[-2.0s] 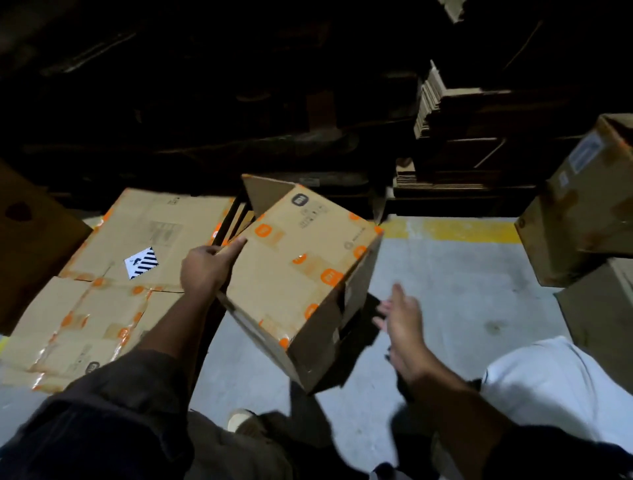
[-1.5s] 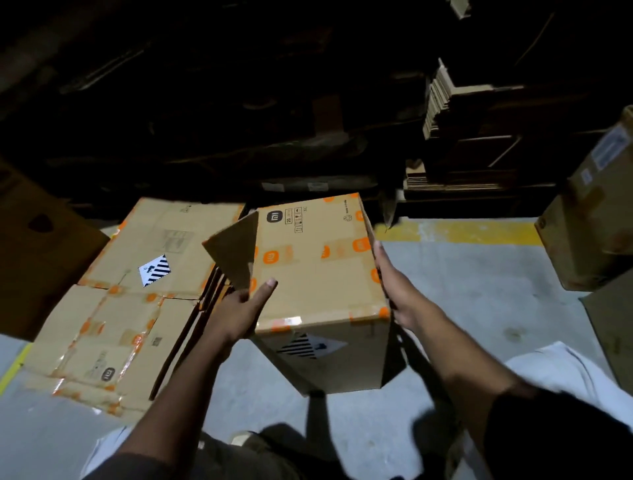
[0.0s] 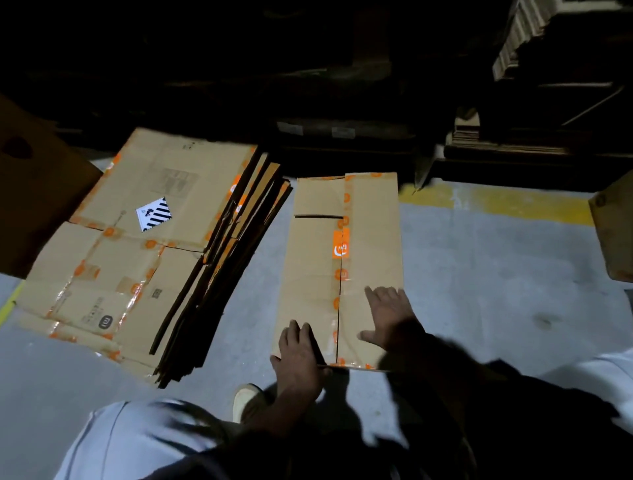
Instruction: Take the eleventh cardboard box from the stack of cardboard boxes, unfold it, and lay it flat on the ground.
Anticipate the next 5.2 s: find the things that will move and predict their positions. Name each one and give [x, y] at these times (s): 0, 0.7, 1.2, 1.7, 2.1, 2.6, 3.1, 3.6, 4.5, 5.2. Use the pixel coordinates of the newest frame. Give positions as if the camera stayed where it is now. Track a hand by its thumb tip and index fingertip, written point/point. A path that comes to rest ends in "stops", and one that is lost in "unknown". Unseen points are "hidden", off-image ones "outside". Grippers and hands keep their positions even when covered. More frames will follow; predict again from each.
orange-taped cardboard box with hazard label: [341, 272] [356, 280] [365, 324] [364, 323] [360, 300] [349, 294] [359, 264] [371, 284] [324, 289] [391, 261]
left hand: [330, 365]/[302, 320] [292, 311]/[278, 304] [272, 309]/[263, 333] [313, 310]/[291, 320] [285, 282]/[273, 302] [268, 279]/[262, 285] [274, 280]/[274, 291] [282, 290]/[288, 304] [444, 395]/[412, 321] [340, 295]/[349, 310]
right hand: [356, 331]/[369, 285] [367, 298]/[379, 279] [377, 356]/[391, 349] [388, 399]/[402, 391] [386, 381]/[407, 388] [407, 413]/[406, 418] [429, 368]/[438, 341] [406, 380]/[452, 321] [436, 305]/[428, 309] [513, 255]/[517, 267]

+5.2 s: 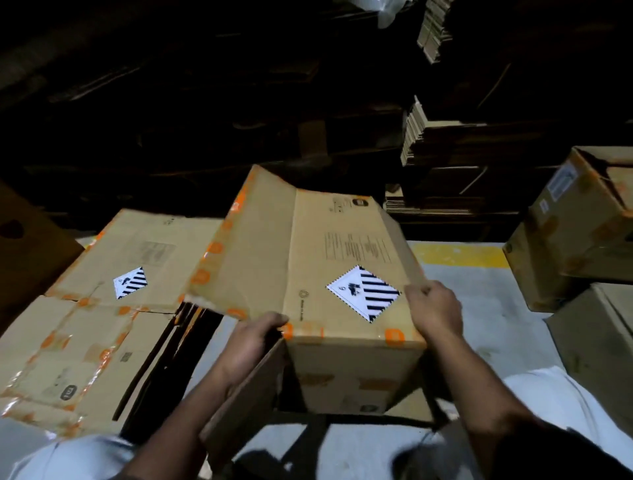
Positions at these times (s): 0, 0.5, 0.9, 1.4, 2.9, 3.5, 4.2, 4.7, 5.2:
orange-taped cardboard box with hazard label: [321, 292] [305, 317] [289, 316] [275, 320] [273, 318] [305, 304] [310, 308] [314, 318] [320, 322]
left hand: [282, 319]/[290, 331] [272, 368]/[274, 385] [260, 344]/[204, 321] [264, 320]/[268, 331] [219, 297]/[240, 297] [292, 330]/[238, 343] [289, 299]/[251, 280] [291, 306]/[270, 277] [284, 315]/[273, 286]
right hand: [407, 281]/[416, 292] [390, 325]/[389, 333] [355, 294]/[356, 294] [266, 332]/[268, 296] [266, 343]/[276, 346] [305, 309]/[321, 299] [283, 360]/[283, 329] [324, 247]/[319, 259] [381, 187]/[382, 188]

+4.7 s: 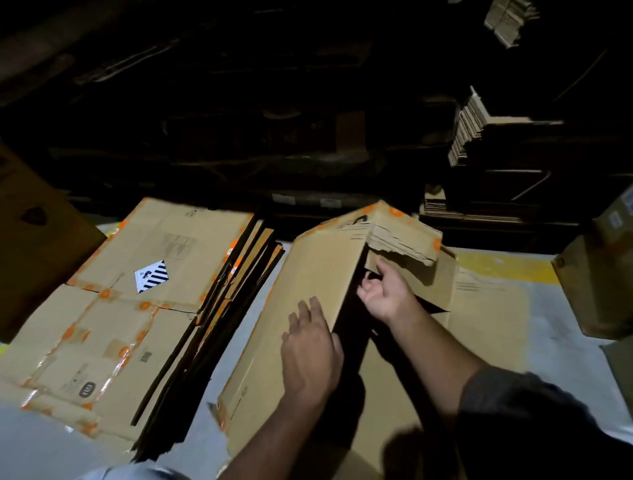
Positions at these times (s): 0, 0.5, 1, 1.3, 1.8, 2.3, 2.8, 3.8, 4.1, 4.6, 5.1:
orange-taped cardboard box with hazard label: [356, 341] [368, 346] [371, 314] [367, 349] [353, 344] [345, 316] [326, 319] [319, 361] [301, 355] [239, 354] [111, 326]
left hand: [332, 328]/[308, 292] [323, 335]/[310, 301] [288, 322]/[275, 302] [286, 331]/[271, 314] [486, 432]/[433, 327] [334, 322]/[334, 324] [253, 318]/[266, 316] [271, 363]/[277, 379] [240, 370]/[242, 370] [136, 397]/[153, 390] outside
right hand: [369, 258]/[360, 270] [443, 194]/[441, 195] [430, 284]/[469, 248] [439, 317]/[421, 305] [445, 282]/[437, 264] [333, 307]/[335, 288] [456, 307]/[443, 329] [414, 313]/[428, 332] [378, 365]/[390, 381] [340, 325]/[356, 338] [221, 292]/[244, 287]

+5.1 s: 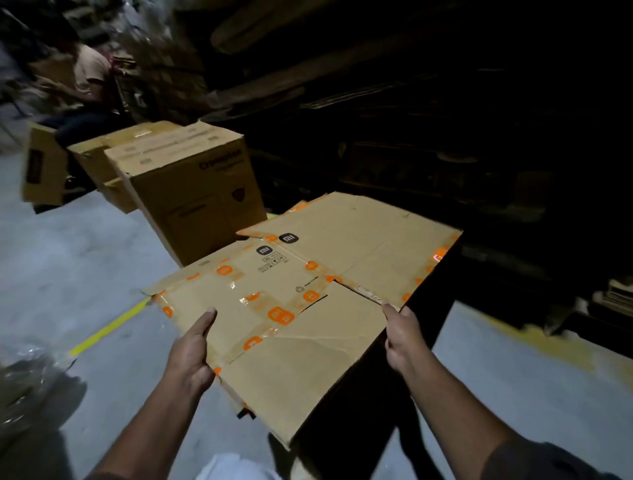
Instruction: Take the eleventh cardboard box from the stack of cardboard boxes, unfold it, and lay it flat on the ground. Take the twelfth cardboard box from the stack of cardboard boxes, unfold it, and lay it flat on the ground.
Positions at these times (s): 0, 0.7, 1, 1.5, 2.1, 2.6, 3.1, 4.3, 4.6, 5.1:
orange-taped cardboard box with hazard label: [307, 292] [271, 277] [274, 275] [309, 297] stops
left hand: [219, 311]/[224, 308] [228, 334]/[224, 333] [239, 320]/[222, 323] [358, 285]/[352, 279] outside outside outside outside outside outside
right hand: [380, 300]/[393, 302] [299, 319]/[316, 310] [297, 315]/[309, 307] [391, 307]/[388, 297] outside outside outside outside outside outside

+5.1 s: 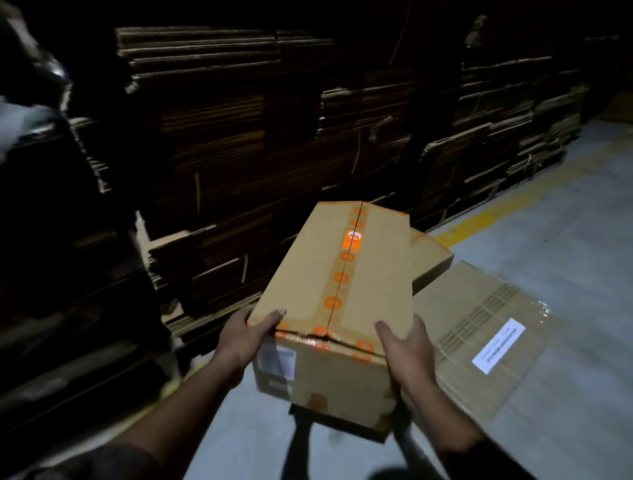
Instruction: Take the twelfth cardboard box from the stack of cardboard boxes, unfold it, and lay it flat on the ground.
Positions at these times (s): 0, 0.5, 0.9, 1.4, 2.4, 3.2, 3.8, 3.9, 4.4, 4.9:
orange-taped cardboard box with barcode and date stickers: [336, 307] outside outside outside outside outside outside outside outside outside
left hand: [284, 312]/[270, 310] outside outside outside outside outside outside outside outside outside
right hand: [378, 321]/[399, 312] [235, 406]/[238, 393] outside outside outside outside outside outside outside outside

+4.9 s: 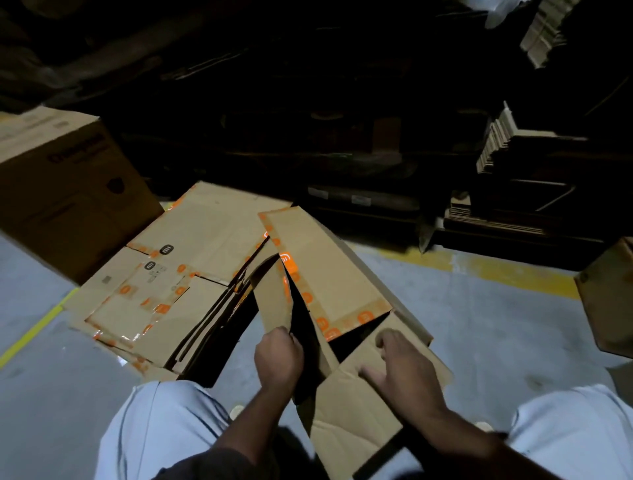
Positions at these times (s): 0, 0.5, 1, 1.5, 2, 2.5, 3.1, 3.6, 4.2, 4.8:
orange-taped cardboard box with barcode and date stickers: [341, 327] [350, 321] [354, 322] [374, 312] [340, 311] [349, 301] [328, 302] [327, 313] [341, 309] [341, 318]
left hand: [288, 333]/[290, 347] [254, 312]/[256, 312] [267, 340]/[265, 331] [400, 324]/[402, 338] [308, 353]/[312, 384] [317, 362]/[284, 331] [312, 311]/[304, 318] [288, 329]/[280, 343] [370, 318]/[350, 300] [319, 358]/[281, 387]
right hand: [357, 374]/[374, 347] [435, 336]/[429, 321] [433, 309]/[435, 324] [384, 341]/[376, 331] [415, 334]/[418, 355] [408, 343]/[409, 346] [327, 321]/[329, 318] [334, 331]/[332, 298] [381, 352]/[389, 350] [414, 318]/[430, 320]

